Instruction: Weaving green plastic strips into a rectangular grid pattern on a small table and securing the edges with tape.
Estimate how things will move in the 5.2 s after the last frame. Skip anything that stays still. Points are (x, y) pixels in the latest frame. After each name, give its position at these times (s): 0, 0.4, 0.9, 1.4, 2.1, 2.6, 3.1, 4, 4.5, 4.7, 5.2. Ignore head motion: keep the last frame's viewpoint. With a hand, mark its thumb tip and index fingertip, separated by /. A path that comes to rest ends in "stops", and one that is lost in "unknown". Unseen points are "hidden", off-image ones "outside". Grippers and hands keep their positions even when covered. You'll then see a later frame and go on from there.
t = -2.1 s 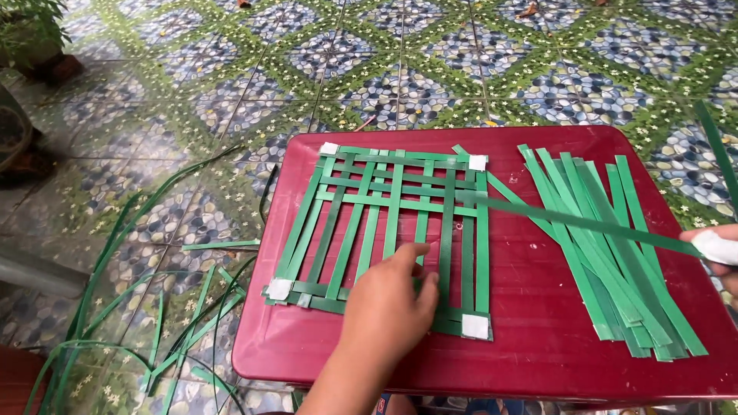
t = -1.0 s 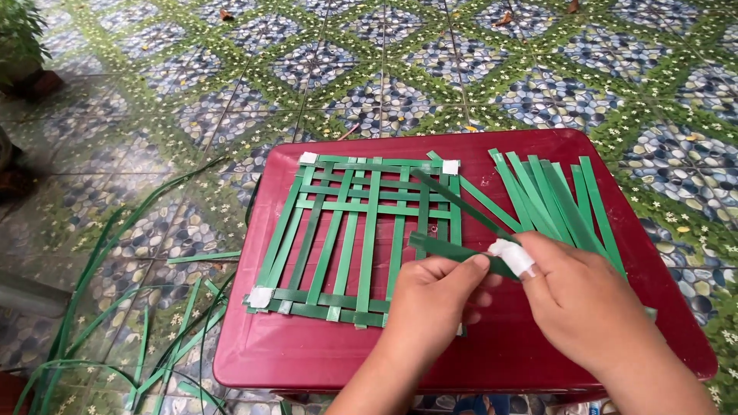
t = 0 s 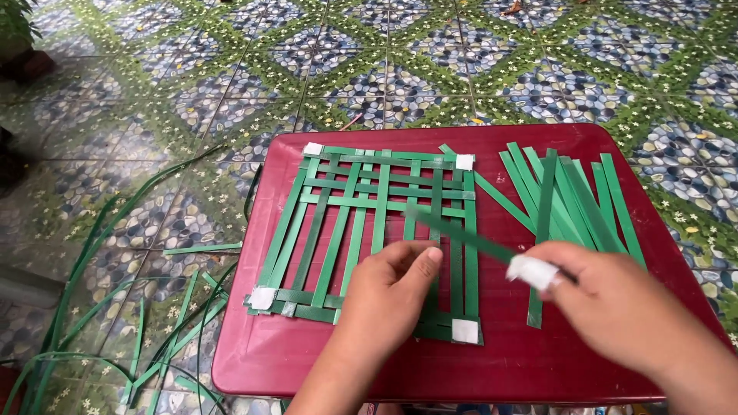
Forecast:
woven green strip grid with taped corners: (375, 237) (380, 237) (357, 240) (355, 242) (356, 243) (355, 244) (356, 244) (356, 248) (362, 248) stops
dark green plastic strip: (507, 256) (548, 248) (588, 271) (558, 308) (543, 304) (534, 305) (560, 305) (557, 303) (553, 294) (552, 286) (535, 297)
left hand: (436, 251)/(440, 251) (448, 270)/(419, 245) (406, 273)/(402, 279) (404, 271)/(401, 276) (405, 274)/(403, 277) (406, 274)/(404, 278) (404, 273)/(404, 279) (418, 276)/(400, 297) (423, 297)/(420, 293) (445, 319)/(425, 296) (410, 293)/(437, 291)
right hand: (544, 285)/(517, 276) (579, 271)/(562, 286) (629, 282)/(603, 278) (582, 311)/(574, 331) (580, 308)/(560, 327) (574, 309)/(554, 324) (584, 307)/(571, 323) (582, 311)/(573, 311) (587, 298)/(570, 283) (582, 280)/(570, 277) (572, 308)/(549, 295)

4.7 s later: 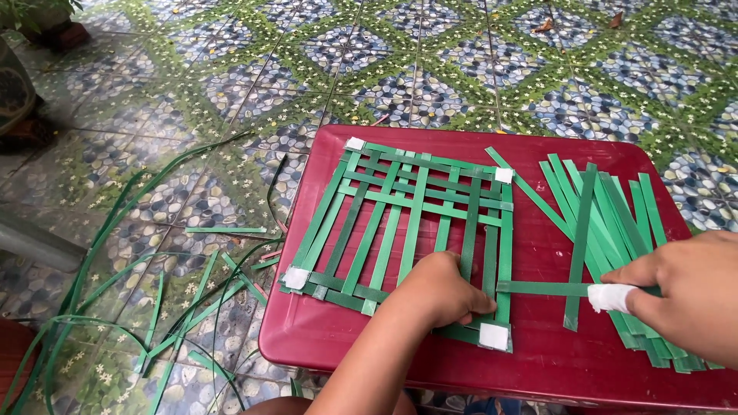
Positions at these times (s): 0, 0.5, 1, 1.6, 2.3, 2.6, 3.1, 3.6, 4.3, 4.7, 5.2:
dark green plastic strip: (592, 290) (573, 301) (578, 322) (572, 317) (563, 317) (563, 319) (558, 317) (551, 318) (550, 312) (543, 308) (537, 303)
left hand: (493, 309)/(469, 288) (460, 282)/(483, 283) (450, 283)/(469, 289) (445, 273)/(462, 261) (425, 266)/(428, 260) (422, 292)/(423, 270) (421, 293)/(426, 290) (432, 289)/(421, 290) (445, 275)/(420, 288) (442, 275)/(424, 287) (404, 260)/(398, 244)
right hand: (625, 287)/(610, 284) (612, 313)/(587, 300) (580, 334)/(552, 308) (573, 329)/(543, 304) (553, 323)/(531, 299) (549, 327)/(528, 300) (546, 325)/(523, 300) (542, 330)/(517, 297) (547, 329)/(524, 295) (540, 319)/(514, 290) (528, 312)/(509, 285)

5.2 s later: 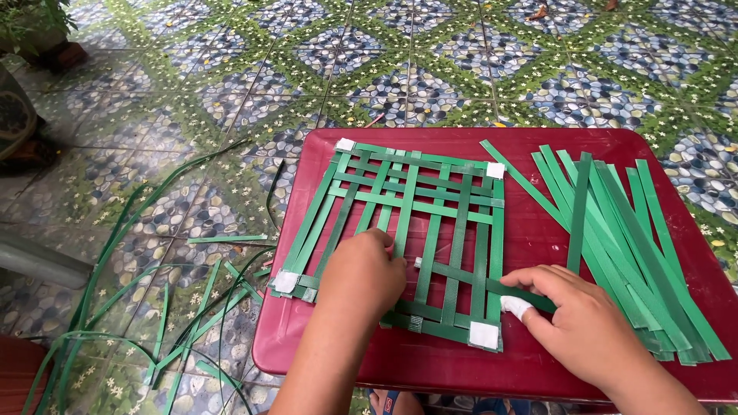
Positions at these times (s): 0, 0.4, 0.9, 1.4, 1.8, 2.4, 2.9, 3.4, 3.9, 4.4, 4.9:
woven green strip grid with taped corners: (405, 235) (406, 234) (411, 244) (411, 242) (418, 247) (415, 246) (414, 244) (421, 250) (423, 247) (434, 250) (438, 241)
dark green plastic strip: (533, 300) (533, 296) (536, 301) (534, 291) (533, 293) (522, 294) (521, 293) (528, 290) (527, 288) (531, 285) (540, 280)
left hand: (394, 263)/(389, 247) (400, 251)/(392, 239) (404, 258)/(411, 262) (403, 253)/(415, 253) (400, 258)/(411, 246) (375, 260)/(376, 236) (362, 267)/(359, 244) (379, 269)/(364, 266) (376, 257)/(369, 239) (366, 319)/(354, 326) (390, 275)/(397, 271)
right hand: (524, 309)/(504, 283) (525, 307)/(510, 283) (535, 320)/(521, 276) (553, 304)/(529, 283) (550, 307)/(526, 281) (541, 309)/(522, 290) (541, 307)/(523, 289) (552, 304)/(534, 286) (548, 301)/(530, 285) (551, 300)/(533, 285) (565, 293)/(536, 276)

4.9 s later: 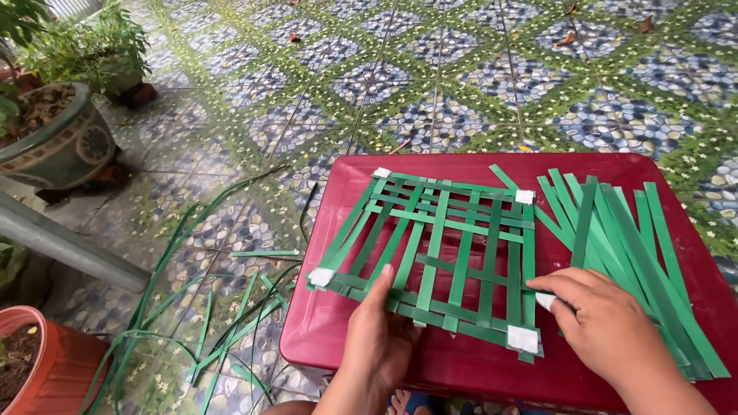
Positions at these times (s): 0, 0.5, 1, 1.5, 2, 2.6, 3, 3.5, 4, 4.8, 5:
woven green strip grid with taped corners: (436, 250) (435, 249) (423, 246) (421, 246) (427, 235) (427, 233) (428, 233) (427, 243) (456, 257) (468, 253) (477, 259)
dark green plastic strip: (534, 289) (528, 291) (511, 286) (516, 283) (528, 283) (535, 271) (535, 275) (525, 289) (508, 302) (501, 296) (508, 303)
left hand: (391, 277)/(399, 276) (402, 274)/(410, 256) (397, 277)/(403, 259) (389, 274)/(397, 255) (389, 273)/(397, 254) (389, 272)/(397, 249) (393, 271)/(397, 250) (406, 277)/(399, 254) (429, 292)/(430, 269) (436, 297)/(441, 268) (443, 302)/(444, 272)
right hand: (558, 303)/(532, 287) (567, 304)/(541, 267) (445, 236)/(449, 226) (556, 267)/(559, 260) (608, 285)/(603, 293) (644, 281)/(630, 275) (637, 286)/(629, 275) (595, 320)/(580, 301) (492, 299)/(479, 277) (485, 297)/(462, 261) (487, 298)/(477, 263)

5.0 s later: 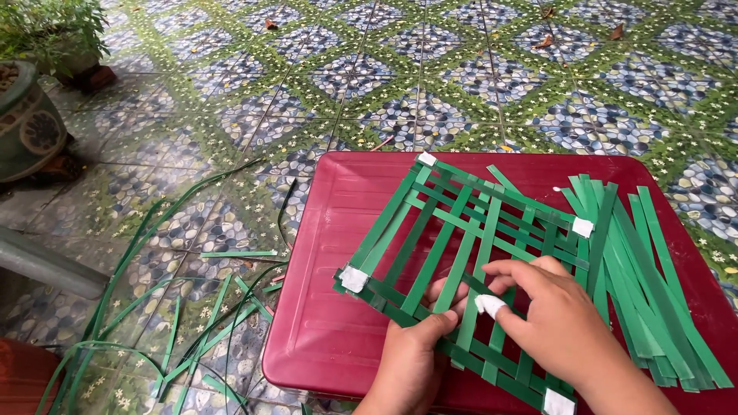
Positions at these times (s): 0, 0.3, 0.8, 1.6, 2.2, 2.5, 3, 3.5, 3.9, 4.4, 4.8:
woven green strip grid with taped corners: (482, 265) (474, 270) (470, 265) (474, 273) (465, 295) (461, 294) (460, 287) (459, 266) (455, 256) (448, 244) (450, 242)
dark green plastic strip: (515, 312) (512, 309) (512, 304) (497, 306) (503, 334) (499, 331) (549, 341) (546, 325) (538, 309) (542, 293) (543, 289)
left hand: (452, 315)/(449, 280) (454, 309)/(442, 276) (452, 307)/(450, 276) (331, 271)/(358, 276) (385, 325)/(379, 301) (391, 326)/(383, 297) (385, 318)/(376, 295) (376, 312)/(363, 291) (374, 308)/(362, 284) (363, 301)/(350, 276) (363, 300)/(351, 271)
right hand: (496, 308)/(483, 270) (493, 305)/(480, 271) (492, 305)/(482, 269) (481, 311)/(473, 284) (489, 341)/(470, 307) (478, 334)/(465, 301) (582, 295)/(565, 281) (640, 272)/(616, 272) (623, 273)/(597, 290) (658, 258)/(619, 261) (679, 254)/(655, 250)

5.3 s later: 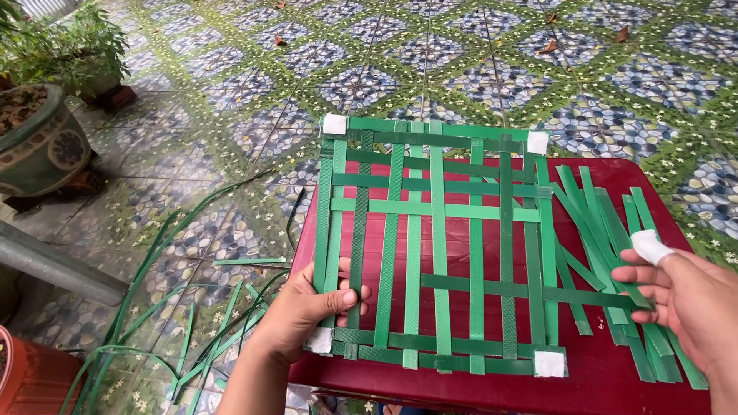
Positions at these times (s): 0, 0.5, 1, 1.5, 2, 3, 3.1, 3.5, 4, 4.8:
woven green strip grid with taped corners: (438, 244) (428, 235) (437, 233) (441, 225) (492, 233) (485, 273) (484, 274) (481, 256) (473, 256) (472, 256)
dark green plastic strip: (530, 292) (535, 284) (537, 282) (536, 268) (579, 284) (563, 287) (562, 288) (557, 281) (554, 285) (554, 288)
left hand: (356, 297)/(346, 272) (346, 295)/(342, 263) (353, 295)/(346, 267) (361, 293)/(354, 264) (399, 302)/(391, 272) (423, 311)/(370, 251) (419, 309)/(366, 248) (418, 298)/(350, 235) (417, 296)/(347, 231) (414, 300)/(344, 229)
right hand: (656, 256)/(624, 256) (675, 256)/(650, 264) (632, 254)/(607, 255) (714, 239)/(605, 234) (542, 246)/(511, 270) (515, 270)/(496, 271) (502, 277)/(487, 279) (553, 259)/(502, 254) (602, 248)/(515, 254) (593, 272)/(512, 276)

